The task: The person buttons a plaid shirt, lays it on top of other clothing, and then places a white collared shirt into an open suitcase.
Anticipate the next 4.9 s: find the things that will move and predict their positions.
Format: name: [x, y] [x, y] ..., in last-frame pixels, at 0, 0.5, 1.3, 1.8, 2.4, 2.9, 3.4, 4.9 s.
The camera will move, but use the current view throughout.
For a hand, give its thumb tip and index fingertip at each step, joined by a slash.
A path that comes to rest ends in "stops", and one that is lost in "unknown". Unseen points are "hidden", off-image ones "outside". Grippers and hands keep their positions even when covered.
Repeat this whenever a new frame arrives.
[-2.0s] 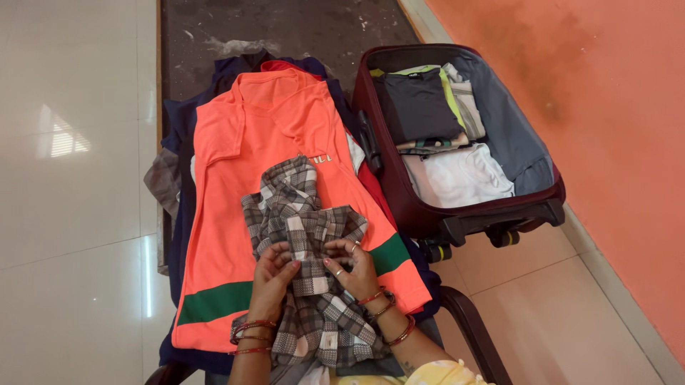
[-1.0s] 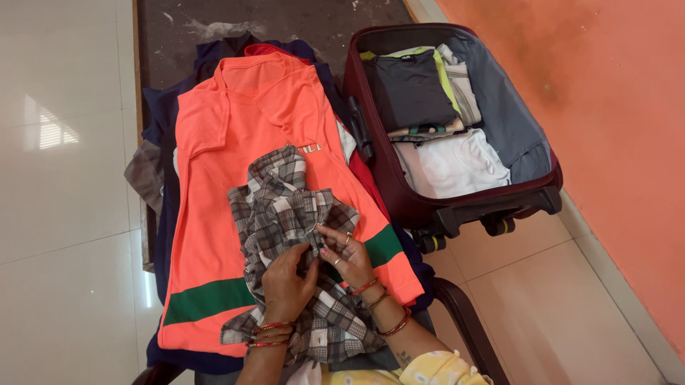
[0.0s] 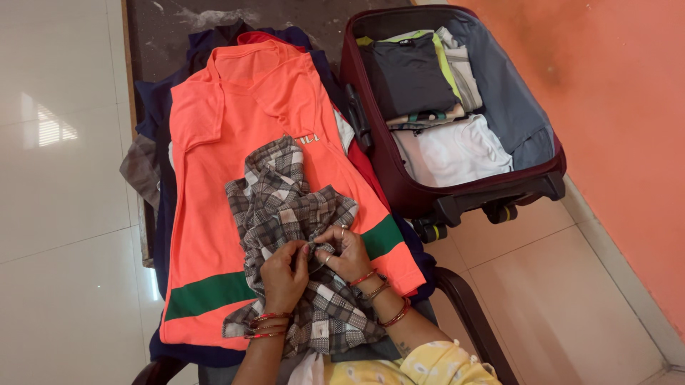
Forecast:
grey and white plaid shirt: [300, 241] [302, 244] [305, 244] [295, 251] [299, 246] [283, 243] [287, 232] [289, 241]
left hand: [305, 246]/[304, 244] [278, 240]/[255, 231] [299, 253]/[292, 249] [233, 243]/[237, 245] [310, 234]/[287, 178] [178, 217]/[191, 205] [300, 245]/[295, 229] [303, 259]/[305, 243]
right hand: [318, 253]/[319, 243] [361, 226]/[365, 214] [319, 239]/[326, 216] [321, 237]/[323, 222] [329, 244]/[319, 221] [298, 282]/[295, 251] [327, 229]/[326, 212] [323, 244]/[318, 230]

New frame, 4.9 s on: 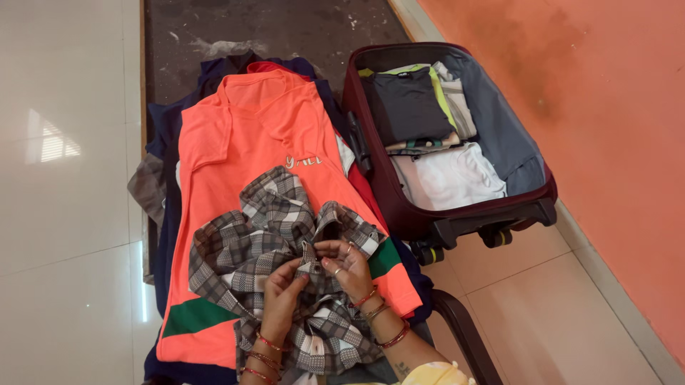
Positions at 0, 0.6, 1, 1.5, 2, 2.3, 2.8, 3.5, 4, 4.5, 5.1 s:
left hand: [305, 275]/[306, 259] [306, 272]/[299, 251] [307, 275]/[298, 275] [309, 272]/[302, 269] [310, 272]/[307, 267] [308, 269]/[305, 264] [307, 269]/[301, 262] [309, 273]/[305, 267] [309, 273]/[305, 269] [231, 268]/[225, 279] [270, 270]/[256, 261]
right hand: [324, 260]/[319, 247] [323, 259]/[323, 253] [326, 261]/[326, 252] [324, 259]/[322, 251] [322, 258]/[323, 247] [320, 264]/[319, 245] [317, 267]/[317, 250] [318, 269]/[315, 254] [319, 258]/[316, 251] [319, 255]/[326, 236] [327, 211]/[323, 201]

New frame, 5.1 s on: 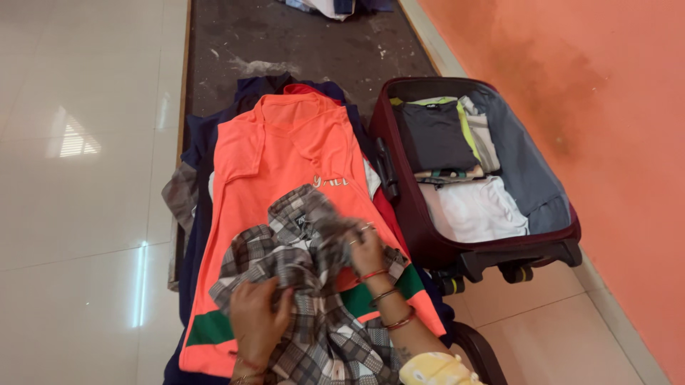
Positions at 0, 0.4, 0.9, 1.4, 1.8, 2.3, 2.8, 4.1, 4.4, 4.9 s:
grey and white plaid shirt: [308, 287] [311, 287] [311, 287] [307, 235] [308, 193] [303, 195] [304, 211] [309, 197] stops
left hand: [290, 288]/[277, 277] [245, 297]/[233, 295] [284, 265]/[258, 257] [242, 171]/[230, 169] [293, 175]/[266, 149] [294, 213]/[269, 193] [272, 250]/[262, 256] [311, 245]/[281, 229] stops
right hand: [346, 231]/[343, 221] [377, 244]/[367, 221] [325, 240]/[351, 201] [352, 164]/[350, 154] [318, 166]/[328, 135] [315, 180]/[327, 152] [313, 235]/[332, 201] [276, 154]/[286, 147] [302, 141]/[313, 127] [281, 196]/[287, 169]

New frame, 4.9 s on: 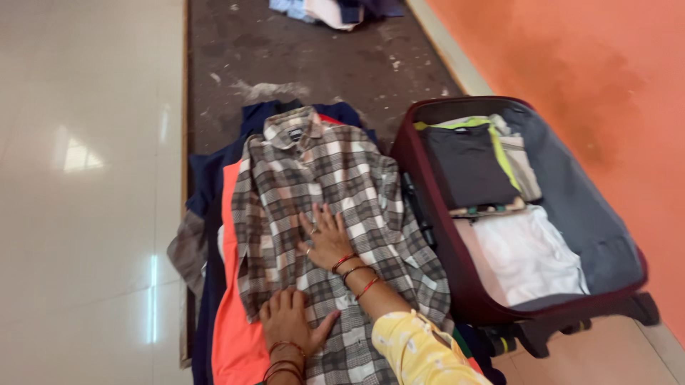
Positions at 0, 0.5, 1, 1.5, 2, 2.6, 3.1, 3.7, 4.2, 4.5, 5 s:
grey and white plaid shirt: [326, 244] [326, 244] [326, 244] [338, 253] [345, 258] [358, 261] [333, 250] [336, 251] [332, 245] [333, 254] [332, 262]
left hand: [336, 312]/[301, 295] [308, 305]/[298, 296] [274, 287]/[236, 280] [204, 285]/[203, 270] [35, 247]/[21, 244] [291, 226]/[306, 212] [258, 268]/[221, 285] [277, 245]/[258, 230] [240, 247]/[235, 246] [283, 283]/[244, 289] [299, 333]/[262, 310]
right hand: [298, 246]/[301, 213] [323, 304]/[323, 268] [322, 312]/[334, 270] [322, 310]/[333, 271] [323, 311]/[334, 271] [325, 317]/[336, 275] [333, 301]/[337, 273] [335, 305]/[338, 276] [333, 303]/[340, 271] [330, 311]/[336, 275] [334, 323]/[344, 280]

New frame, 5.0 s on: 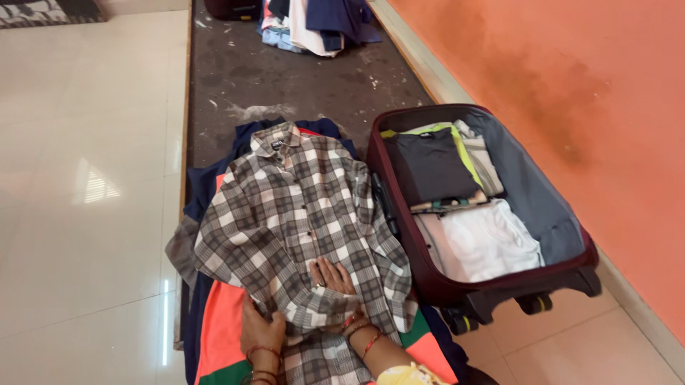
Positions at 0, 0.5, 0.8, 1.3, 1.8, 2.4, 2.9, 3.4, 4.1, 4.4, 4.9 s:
grey and white plaid shirt: [305, 248] [302, 252] [304, 246] [299, 252] [296, 243] [303, 234] [301, 238] [293, 235] stops
left hand: [277, 312]/[243, 293] [320, 326]/[302, 303] [316, 327]/[318, 310] [307, 296]/[319, 292] [322, 294]/[341, 297] [358, 322]/[362, 295] [352, 322]/[355, 281] [347, 325]/[348, 292] [340, 323]/[358, 301] [354, 318]/[366, 324] [351, 306]/[354, 331]
right hand: [307, 302]/[314, 262] [364, 285]/[371, 265] [394, 296]/[410, 276] [353, 276]/[345, 250] [346, 300]/[325, 275] [368, 205]/[384, 191] [350, 200]/[363, 178] [312, 207]/[311, 198] [354, 155]/[354, 151] [303, 186]/[308, 188] [315, 203]/[327, 173]

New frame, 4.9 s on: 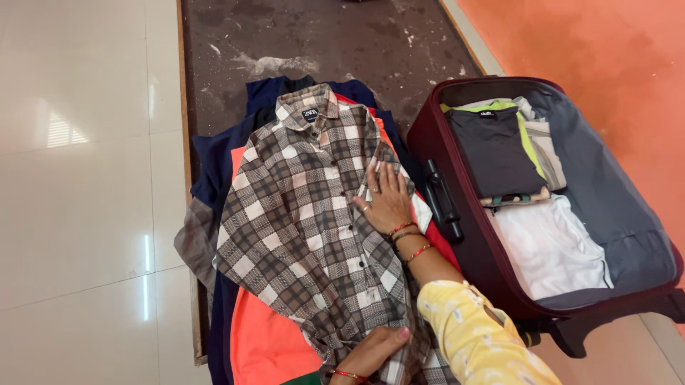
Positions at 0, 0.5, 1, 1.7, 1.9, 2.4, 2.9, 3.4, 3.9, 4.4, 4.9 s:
grey and white plaid shirt: [332, 230] [333, 245] [342, 261] [345, 267] [347, 268] [353, 274] [350, 269] [343, 277] [332, 257] [339, 257] [327, 242]
left hand: [406, 327]/[405, 351] [390, 333]/[391, 338] [404, 365]/[402, 341] outside outside outside/[295, 379] outside/[298, 378] [387, 375]/[362, 324] [308, 313]/[297, 299] [395, 283]/[384, 252] [359, 278]/[323, 250]
right hand: [355, 198]/[371, 164] [379, 287]/[379, 268] [452, 279]/[426, 272] [403, 365]/[400, 305] outside/[400, 337] [458, 370]/[465, 324] outside/[418, 349] [395, 368]/[391, 312] [390, 370]/[388, 302] [391, 372]/[389, 304] [382, 363]/[380, 300]

